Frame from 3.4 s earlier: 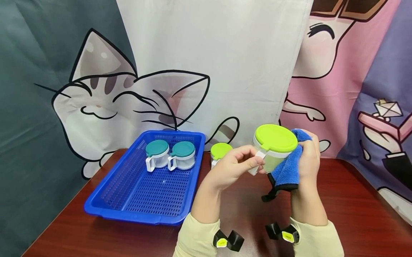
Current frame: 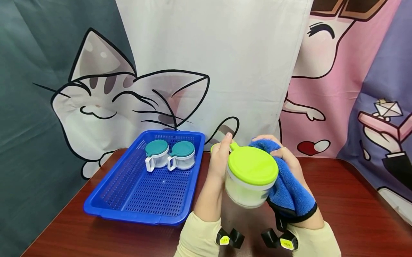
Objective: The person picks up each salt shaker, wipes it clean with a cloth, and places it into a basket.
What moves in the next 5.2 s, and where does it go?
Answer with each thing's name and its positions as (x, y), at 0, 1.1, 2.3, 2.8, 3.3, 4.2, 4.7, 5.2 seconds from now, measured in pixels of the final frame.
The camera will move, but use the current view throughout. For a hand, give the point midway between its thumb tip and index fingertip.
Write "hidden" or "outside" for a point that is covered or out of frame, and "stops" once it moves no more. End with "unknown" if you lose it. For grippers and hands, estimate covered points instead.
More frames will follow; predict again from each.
green-lidded salt shaker: (250, 176) (246, 170) (246, 172) (240, 174) (245, 168) (245, 165) (251, 172) (251, 171)
blue cleaning cloth: (287, 186) (282, 185) (271, 180) (266, 188) (274, 185) (288, 184) (280, 186) (284, 187)
left hand: (232, 144) (221, 146) (230, 149) (226, 149) (227, 149) (222, 149) (235, 152) (233, 152)
right hand: (264, 146) (258, 143) (248, 147) (242, 153) (251, 154) (264, 156) (258, 158) (263, 159)

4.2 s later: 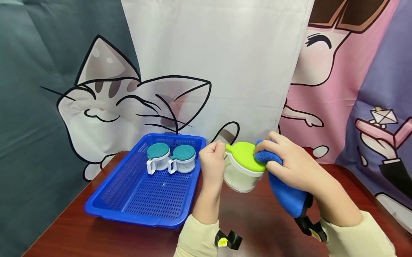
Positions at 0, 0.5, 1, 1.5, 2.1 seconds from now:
green-lidded salt shaker: (245, 167) (250, 174) (250, 174) (248, 166) (196, 119)
blue cleaning cloth: (286, 186) (278, 187) (282, 188) (293, 183) (313, 180)
left hand: (222, 152) (235, 154) (233, 155) (221, 150) (173, 112)
right hand: (263, 159) (257, 161) (262, 162) (278, 153) (323, 148)

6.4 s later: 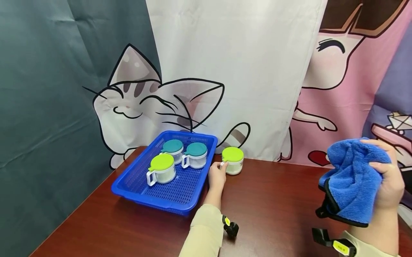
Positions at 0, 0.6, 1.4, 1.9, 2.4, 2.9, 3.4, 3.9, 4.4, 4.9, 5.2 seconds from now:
green-lidded salt shaker: (232, 161) (242, 148) (268, 149) (276, 151) (280, 149) (275, 149) (276, 151) (274, 154) (275, 160) (273, 157) (274, 157)
blue cleaning cloth: (351, 181) (330, 176) (274, 174) (285, 171) (295, 166) (287, 166) (287, 171) (292, 175) (303, 178) (290, 175) (290, 175)
left hand: (225, 164) (231, 152) (262, 160) (274, 167) (279, 168) (273, 167) (265, 163) (259, 162) (254, 163) (254, 152) (255, 149)
right hand: (372, 151) (346, 148) (292, 150) (304, 149) (313, 149) (302, 149) (308, 147) (306, 144) (302, 142) (305, 145) (307, 145)

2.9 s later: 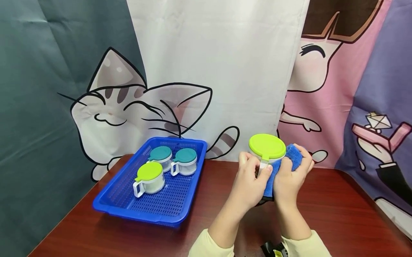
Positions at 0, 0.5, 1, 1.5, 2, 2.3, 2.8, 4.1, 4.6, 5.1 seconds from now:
green-lidded salt shaker: (267, 153) (268, 155) (267, 158) (268, 165) (265, 161) (267, 161) (266, 167) (256, 187) (256, 187) (251, 174)
blue cleaning cloth: (279, 169) (279, 175) (284, 178) (295, 180) (282, 178) (283, 179) (291, 183) (291, 198) (284, 196) (278, 193)
left hand: (266, 171) (258, 168) (251, 166) (247, 168) (246, 156) (247, 154) (243, 152) (247, 161) (244, 160) (232, 156)
right hand: (293, 151) (298, 149) (297, 147) (293, 145) (295, 147) (297, 147) (290, 147) (264, 159) unknown

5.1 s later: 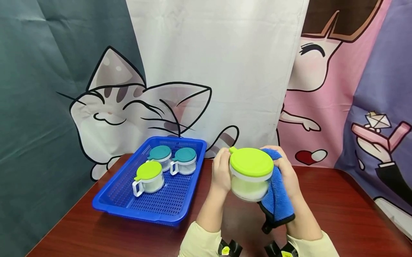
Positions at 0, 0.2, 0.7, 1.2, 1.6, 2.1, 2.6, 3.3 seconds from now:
green-lidded salt shaker: (250, 173) (248, 165) (269, 164) (274, 160) (277, 160) (273, 157) (274, 156) (267, 162)
blue cleaning cloth: (277, 193) (262, 187) (291, 182) (289, 179) (291, 176) (288, 176) (289, 175) (290, 181)
left hand: (231, 155) (224, 154) (245, 162) (263, 176) (271, 187) (282, 185) (280, 182) (247, 169)
right hand: (265, 152) (272, 155) (294, 147) (304, 148) (310, 149) (306, 149) (308, 149) (295, 148)

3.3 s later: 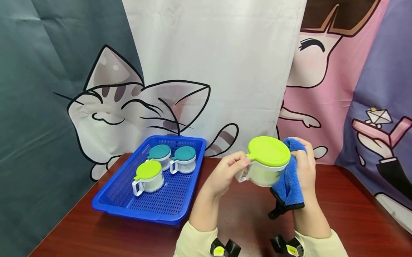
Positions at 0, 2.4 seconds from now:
green-lidded salt shaker: (267, 161) (242, 170)
left hand: (247, 167) (213, 158)

